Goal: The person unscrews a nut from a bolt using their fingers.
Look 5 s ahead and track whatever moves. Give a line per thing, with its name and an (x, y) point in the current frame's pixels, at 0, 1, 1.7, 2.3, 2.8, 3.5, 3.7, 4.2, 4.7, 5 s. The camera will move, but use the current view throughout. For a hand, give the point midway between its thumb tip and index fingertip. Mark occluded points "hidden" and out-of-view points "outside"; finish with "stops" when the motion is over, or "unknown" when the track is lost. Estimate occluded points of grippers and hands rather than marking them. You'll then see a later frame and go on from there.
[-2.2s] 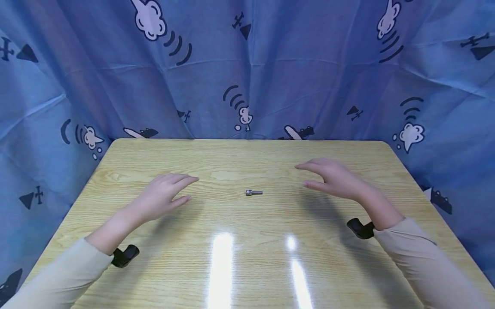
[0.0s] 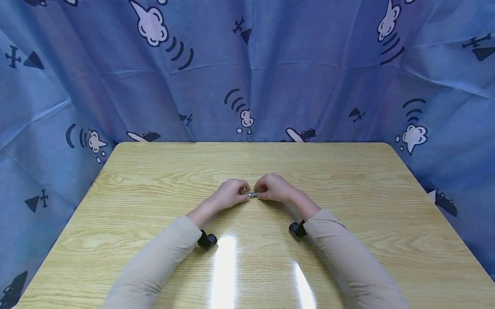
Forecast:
small silver hex nut: (252, 195) (252, 194) (251, 191) (253, 195) (255, 203) stops
left hand: (258, 194) (259, 194) (259, 192) (260, 197) (262, 205) (264, 205) (264, 206) (263, 203) stops
right hand: (265, 194) (263, 194) (263, 193) (266, 197) (269, 205) (264, 202) (265, 202) (265, 198) (263, 199) (263, 195)

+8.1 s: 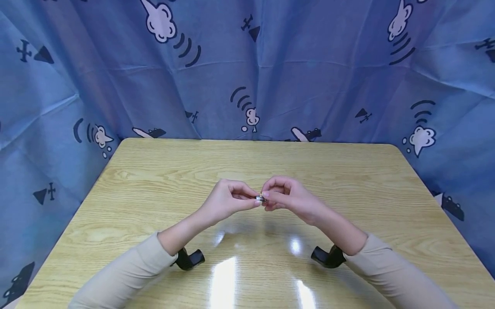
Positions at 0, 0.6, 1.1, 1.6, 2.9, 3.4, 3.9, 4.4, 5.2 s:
left hand: (268, 200) (267, 200) (266, 200) (266, 199) (264, 198) (263, 198) stops

